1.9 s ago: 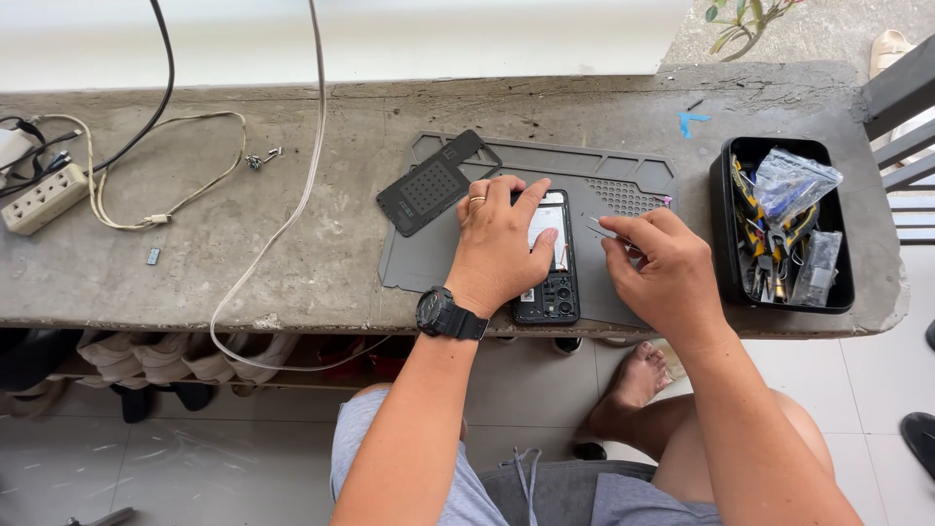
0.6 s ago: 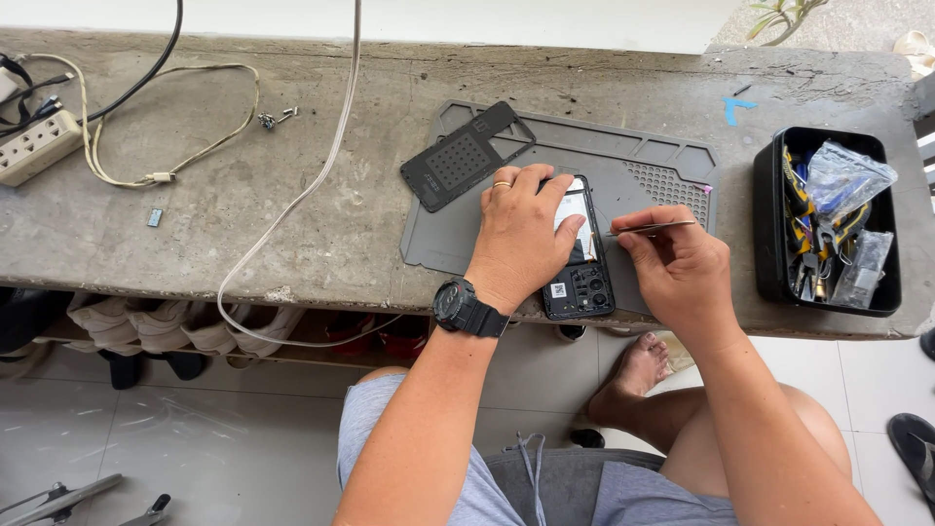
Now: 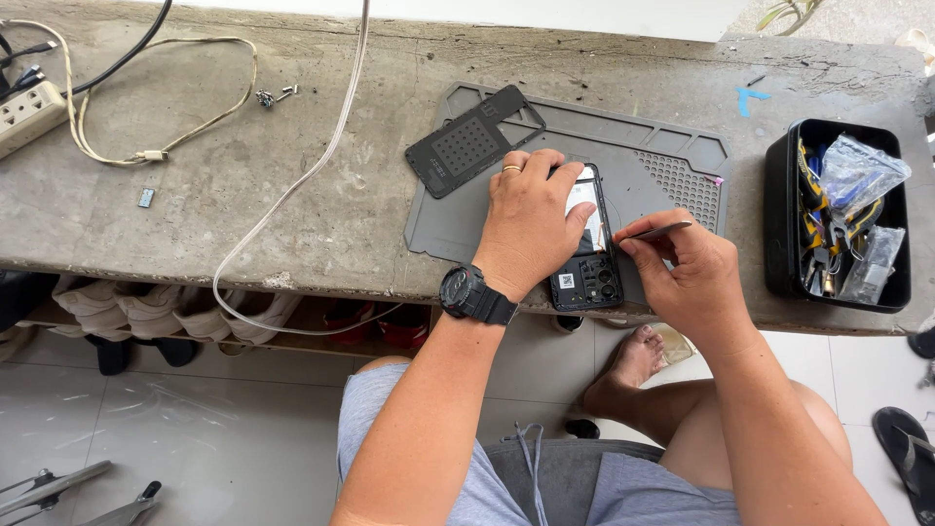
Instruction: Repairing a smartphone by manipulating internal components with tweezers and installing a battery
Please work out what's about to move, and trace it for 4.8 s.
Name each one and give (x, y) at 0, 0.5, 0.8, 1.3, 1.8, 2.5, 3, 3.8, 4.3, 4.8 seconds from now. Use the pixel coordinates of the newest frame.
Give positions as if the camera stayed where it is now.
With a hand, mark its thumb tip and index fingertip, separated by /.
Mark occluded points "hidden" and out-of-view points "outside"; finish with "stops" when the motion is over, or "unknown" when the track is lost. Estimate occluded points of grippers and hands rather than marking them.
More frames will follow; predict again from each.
metal tweezers: (653, 234) (647, 233) (643, 216) (644, 214) (641, 209) (635, 197) (633, 187) (629, 179) (634, 173) (662, 183)
right hand: (629, 236)/(633, 231) (627, 236)/(627, 233) (625, 217)/(626, 216) (624, 217)/(628, 216) (622, 212)/(626, 213) (619, 195)/(621, 198) (617, 185)/(619, 191) (614, 178)/(615, 181) (619, 172)/(618, 175) (632, 188)/(636, 181)

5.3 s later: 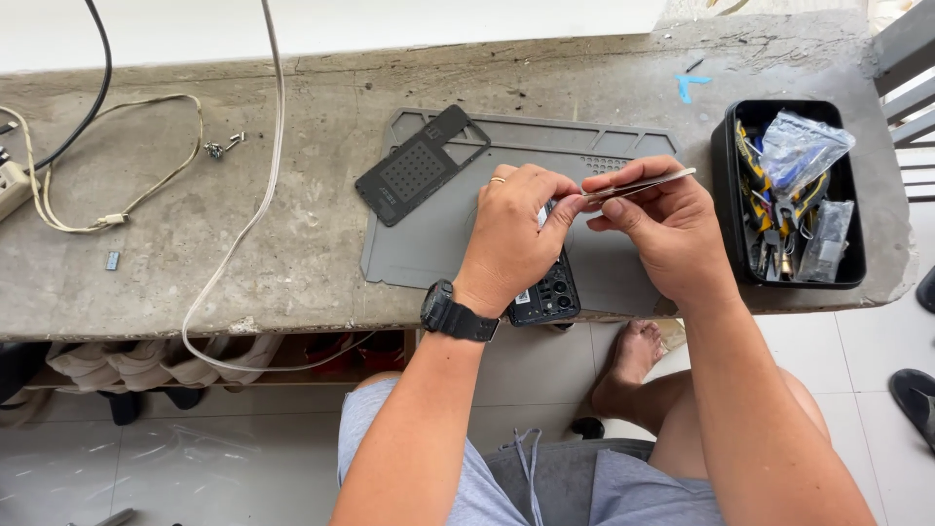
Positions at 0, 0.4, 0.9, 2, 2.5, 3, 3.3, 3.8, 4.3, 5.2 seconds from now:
metal tweezers: (640, 184) (640, 194) (609, 223) (603, 223) (603, 224) (606, 221) (604, 222) (603, 220) (599, 220) (593, 214)
left hand: (582, 198)/(576, 202) (566, 147)/(545, 185) (528, 195)/(531, 177) (529, 205)/(530, 187) stops
right hand: (603, 198)/(615, 181) (612, 205)/(625, 193) (587, 231)/(595, 215) (584, 226)/(589, 218) (582, 225)/(589, 219) (588, 224)/(595, 216) (588, 227)/(593, 219) (583, 224)/(591, 217) (585, 224)/(588, 219) (587, 206)/(582, 209)

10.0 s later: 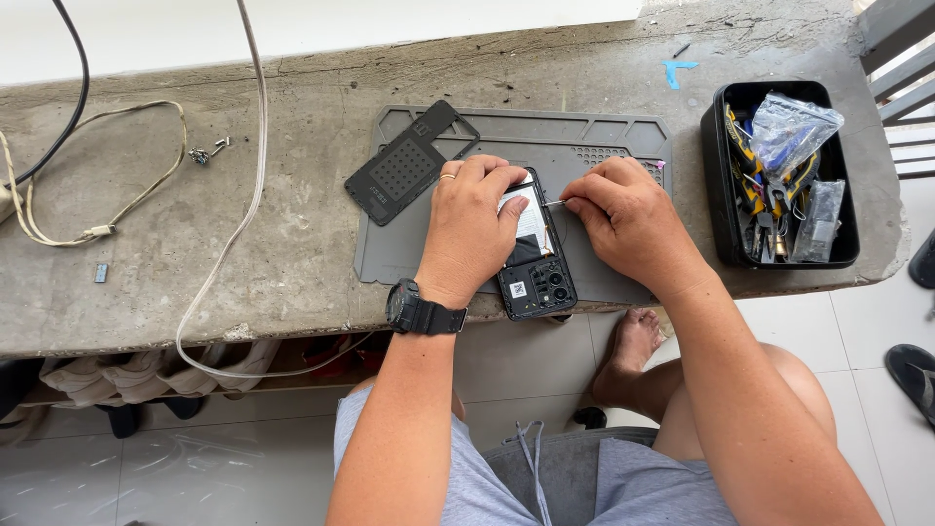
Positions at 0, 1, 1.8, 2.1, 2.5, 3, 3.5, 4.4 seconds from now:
metal tweezers: (576, 202) (575, 197) (576, 191) (582, 189) (591, 199) (611, 186) (600, 191) (586, 225)
left hand: (523, 196)/(523, 178) (526, 195)/(522, 176) (524, 197)/(523, 178) (551, 196)/(554, 171) (552, 197)/(560, 199) (503, 139)/(505, 153) (518, 92)/(518, 37) (496, 229)/(494, 197)
right hand: (570, 194)/(566, 195) (569, 196)/(564, 193) (569, 193)/(563, 184) (577, 188)/(569, 182) (578, 200)/(567, 192) (611, 190)/(597, 177) (602, 198)/(593, 180) (575, 231)/(568, 212)

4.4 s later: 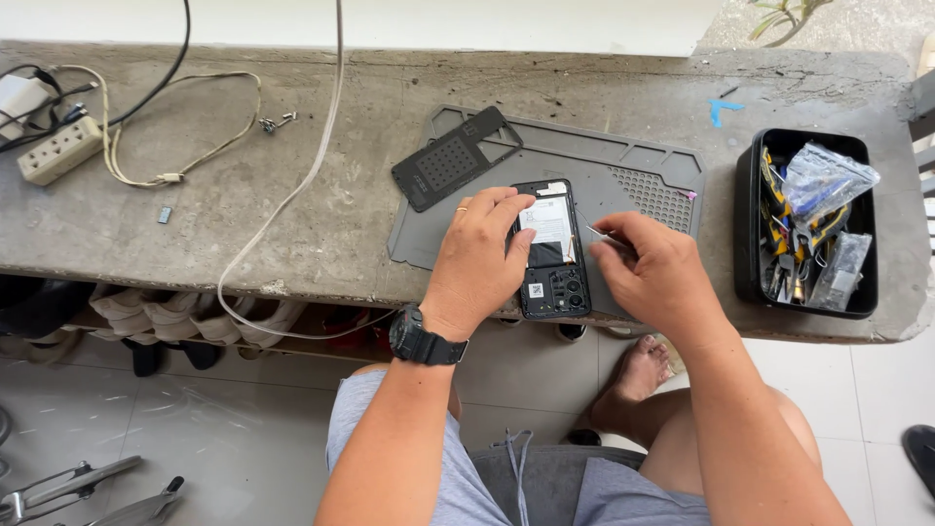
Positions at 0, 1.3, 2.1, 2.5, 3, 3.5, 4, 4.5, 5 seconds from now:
metal tweezers: (614, 241) (626, 242) (637, 240) (620, 223) (610, 222) (603, 220) (599, 221) (598, 222) (579, 223)
left hand: (528, 232)/(531, 202) (496, 210)/(499, 198) (507, 295)/(503, 220) stops
right hand: (602, 246)/(598, 227) (602, 291)/(613, 253) (630, 239)/(622, 235) (633, 216)/(624, 221) (624, 213)/(618, 224) (616, 213)/(610, 226) (614, 216)/(607, 224) (614, 216)/(604, 226) (597, 220)/(587, 229)

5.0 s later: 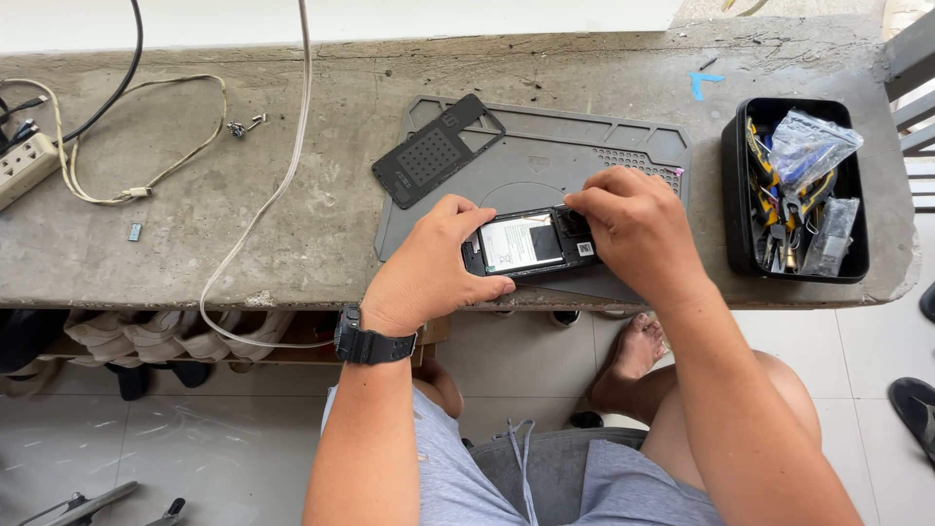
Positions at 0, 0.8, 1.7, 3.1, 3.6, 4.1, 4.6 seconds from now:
opened black smartphone: (538, 243) (538, 243) (539, 244) (547, 245) (573, 238) stops
metal tweezers: (568, 205) (576, 204) (544, 211) (535, 213) (570, 202) (583, 205) (551, 203)
left hand: (502, 285)/(490, 215) (504, 288)/(490, 216) (504, 288)/(488, 218) (507, 285)/(495, 213) (537, 277)/(534, 188) (520, 278)/(500, 209) (519, 275)/(500, 209)
right hand: (586, 200)/(577, 210) (593, 198)/(584, 208) (562, 205)/(554, 217) (554, 208)/(545, 217) (588, 197)/(580, 207) (596, 202)/(593, 211) (567, 200)/(567, 214)

